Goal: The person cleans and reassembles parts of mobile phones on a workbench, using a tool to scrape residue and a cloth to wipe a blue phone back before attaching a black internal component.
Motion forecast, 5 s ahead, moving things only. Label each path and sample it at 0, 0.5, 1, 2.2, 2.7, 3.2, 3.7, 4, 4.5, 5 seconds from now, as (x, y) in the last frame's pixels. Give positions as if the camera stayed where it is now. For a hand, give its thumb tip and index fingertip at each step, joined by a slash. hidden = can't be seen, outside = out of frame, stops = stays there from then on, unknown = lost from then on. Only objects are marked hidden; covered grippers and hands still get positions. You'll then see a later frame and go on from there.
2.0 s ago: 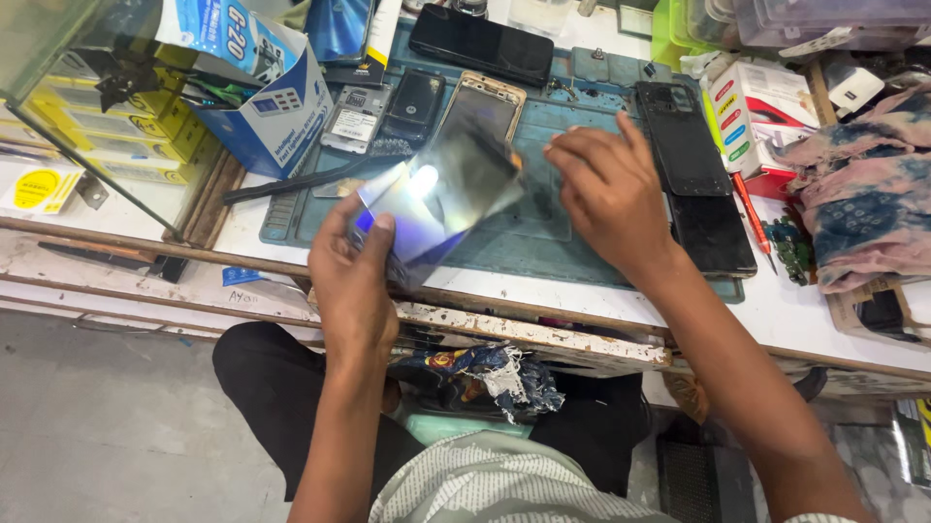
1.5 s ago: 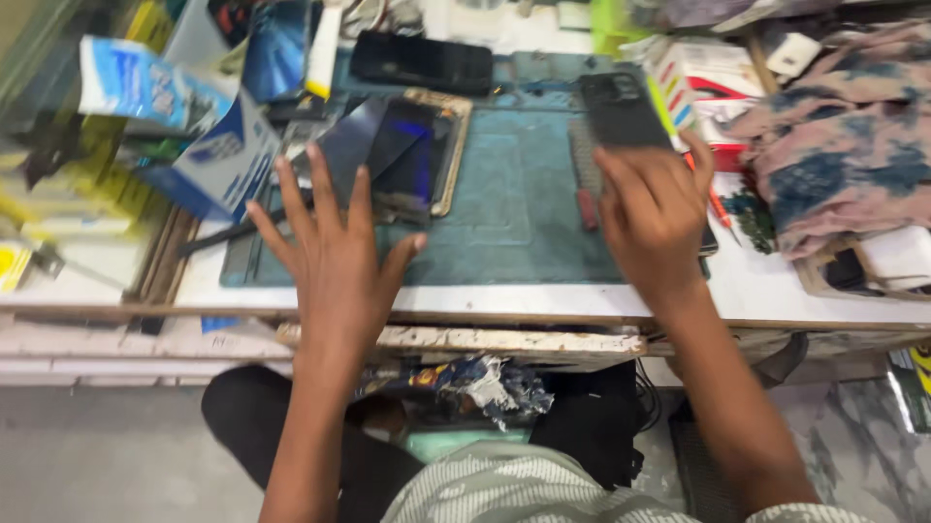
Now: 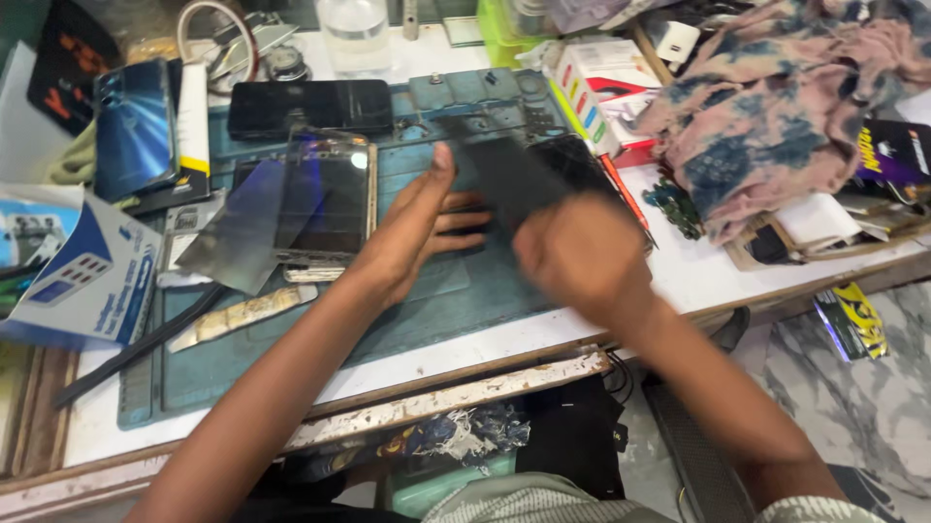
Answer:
black phone back cover: (506, 174) (411, 214) (416, 229) (417, 240) (410, 240) (421, 252) (412, 240) (411, 239) (415, 244) (409, 247)
left hand: (438, 152)/(456, 170) (267, 149)/(443, 104) (296, 159)/(476, 142) (364, 163)/(473, 176) (319, 168)/(464, 160) (366, 172)/(479, 208) (349, 161)/(465, 201) (335, 159)/(463, 190) (349, 174)/(460, 188) (337, 181)/(447, 163)
right hand: (529, 240)/(544, 246) (435, 341)/(433, 331) (434, 289)/(450, 219) (433, 154)/(445, 160) (423, 204)/(415, 185) (446, 210)/(438, 200) (431, 187)/(445, 187) (432, 183)/(453, 182) (414, 208)/(426, 185) (412, 192)/(422, 190)

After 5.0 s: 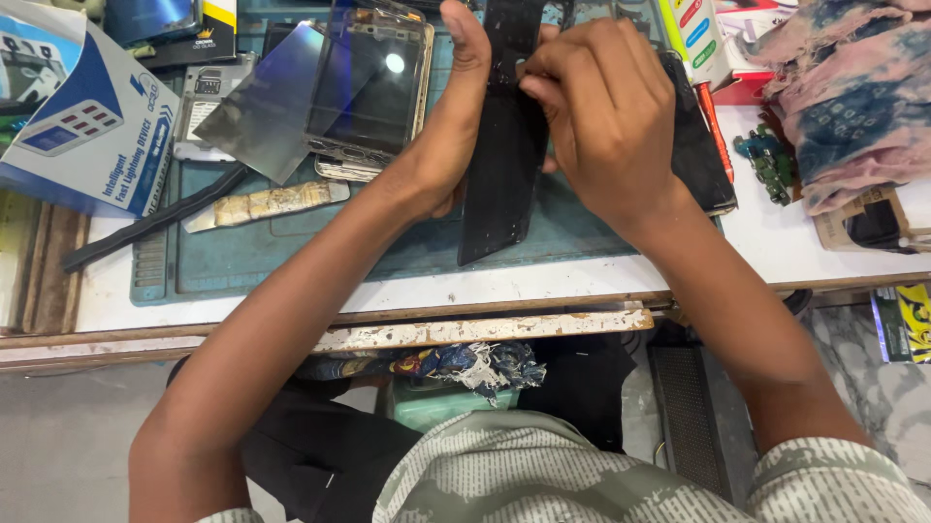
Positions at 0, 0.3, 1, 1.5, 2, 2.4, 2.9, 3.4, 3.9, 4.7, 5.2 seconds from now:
black phone back cover: (505, 138) (510, 140) (525, 137) (522, 137) (517, 147) (515, 145) (521, 139) (513, 130) (517, 133) (525, 136) (519, 128)
left hand: (445, 23)/(560, 41) (466, 34)/(532, 23) (482, 49)/(500, 30) (467, 33)/(587, 58) (468, 50)/(518, 19) (469, 47)/(517, 13) (473, 44)/(583, 79) (432, 17)/(574, 44) outside/(584, 28) outside/(601, 33) outside/(595, 19)
right hand: (527, 64)/(543, 63) (548, 78)/(564, 80) (570, 42)/(585, 54) (572, 32)/(582, 68) (513, 83)/(557, 55) (525, 57)/(560, 74) (561, 33)/(578, 64) (619, 14)/(609, 34) outside/(683, 16) (618, 6)/outside outside

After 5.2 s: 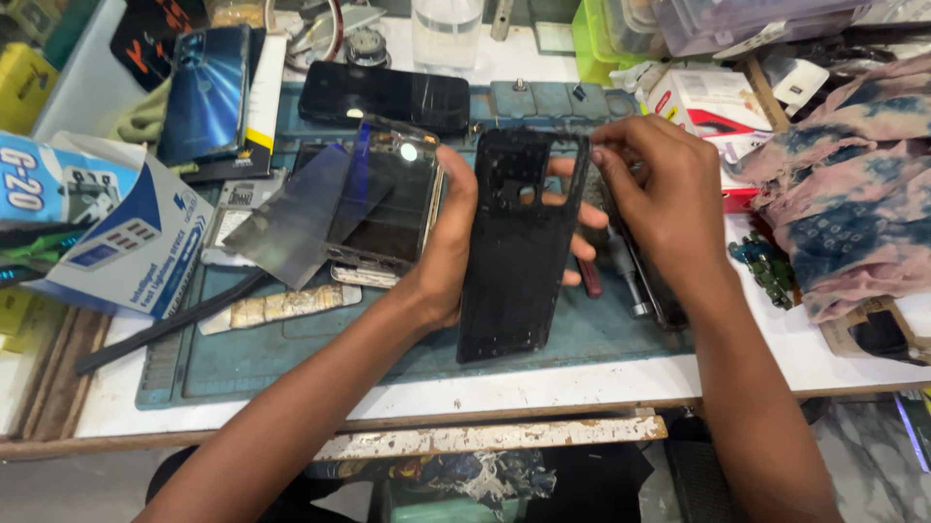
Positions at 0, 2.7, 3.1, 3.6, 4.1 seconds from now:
black phone back cover: (518, 244) (482, 265) (482, 265) (482, 265) (481, 296)
red-handled scraping tool: (588, 273) (571, 214) (570, 221) (631, 208) (644, 152)
left hand: (438, 148)/(577, 166) (582, 195)/(557, 97) (555, 246)/(523, 145) (572, 306)/(570, 191) (525, 301)/(519, 200)
right hand: (601, 146)/(600, 127) (586, 229)/(556, 211) (599, 239)/(575, 214) (616, 170)/(586, 173) (619, 168)/(605, 175)

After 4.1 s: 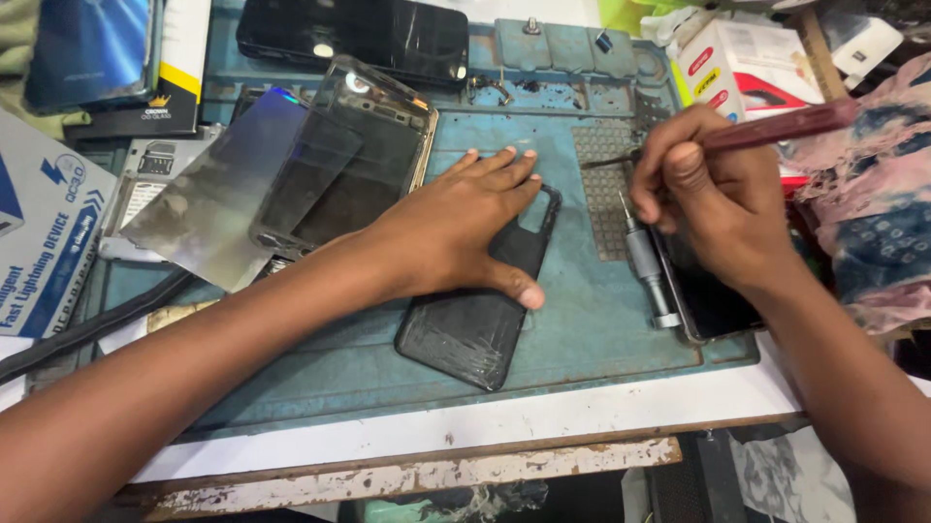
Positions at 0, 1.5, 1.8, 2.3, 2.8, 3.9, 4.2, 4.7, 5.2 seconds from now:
red-handled scraping tool: (735, 137) (670, 162) (671, 155) (671, 179) (680, 167) (679, 162) stops
left hand: (536, 308)/(532, 174) (532, 314)/(553, 189) stops
right hand: (695, 155)/(664, 160) (604, 181)/(596, 186) (602, 188)/(592, 198) (604, 199)/(602, 203) (593, 213)/(584, 206) (591, 202)/(580, 196) (592, 201)/(582, 201) stops

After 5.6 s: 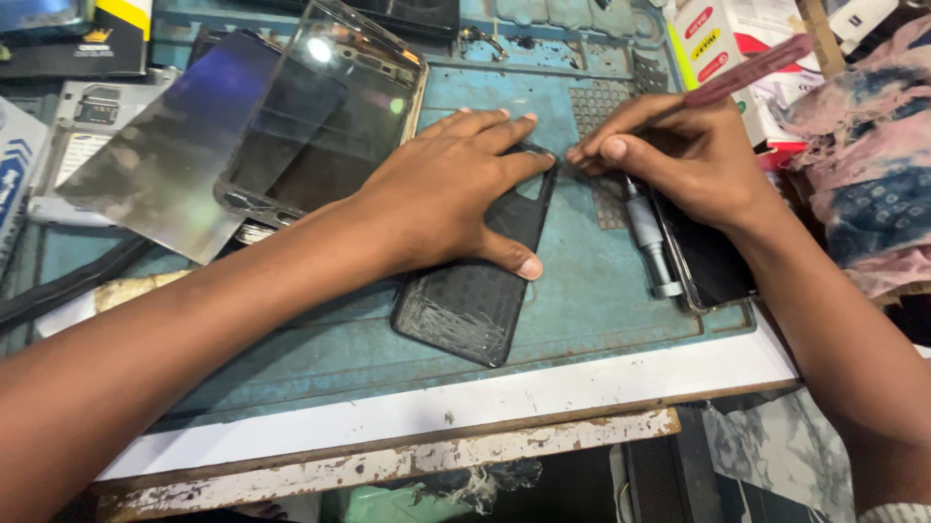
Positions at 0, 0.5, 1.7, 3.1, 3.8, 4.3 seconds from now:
red-handled scraping tool: (698, 97) (708, 88) (674, 112) (681, 136) (677, 149) (716, 88)
left hand: (528, 282)/(546, 155) (539, 255)/(549, 155) (539, 237)/(547, 158) (542, 237)/(549, 158) (541, 239)/(548, 160) (537, 219)/(543, 162)
right hand: (604, 145)/(590, 145) (608, 133)/(595, 134) (584, 162)/(572, 162) (582, 174)/(574, 177) (582, 182)/(571, 183) (620, 104)/(605, 104)

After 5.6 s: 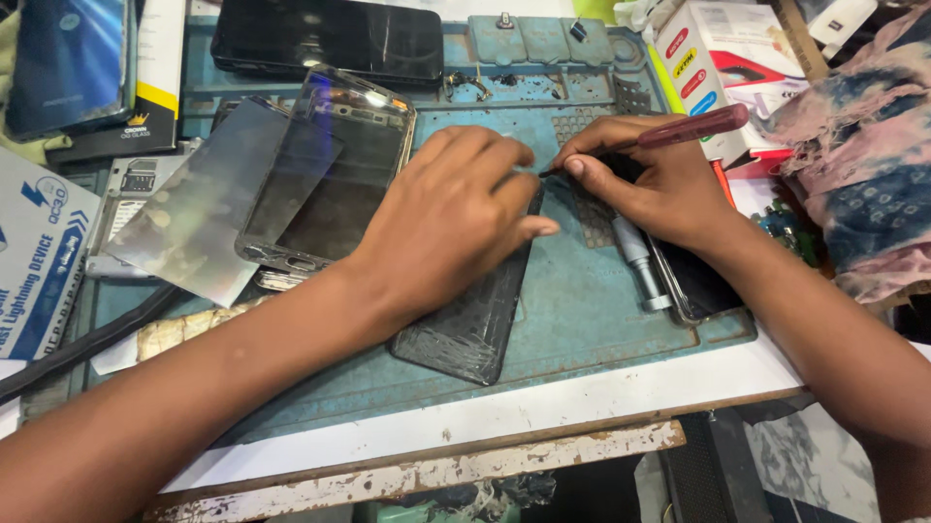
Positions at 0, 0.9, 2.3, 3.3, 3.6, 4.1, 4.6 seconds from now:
black phone back cover: (474, 293) (474, 247) (472, 298) (472, 299) (472, 298) (478, 278) (473, 278)
red-handled scraping tool: (655, 137) (648, 140) (653, 144) (647, 165) (645, 178) (672, 125) (634, 163)
left hand: (550, 242)/(525, 191) (555, 483)/(483, 363) (545, 292)/(520, 165) (531, 296)/(514, 191) (532, 294)/(513, 184) (520, 285)/(475, 131) (515, 284)/(481, 137)
right hand: (571, 167)/(565, 160) (568, 169)/(568, 163) (571, 188)/(564, 183) (568, 182)/(562, 175) (562, 212)/(555, 203) (589, 148)/(580, 146) (559, 184)/(545, 171)

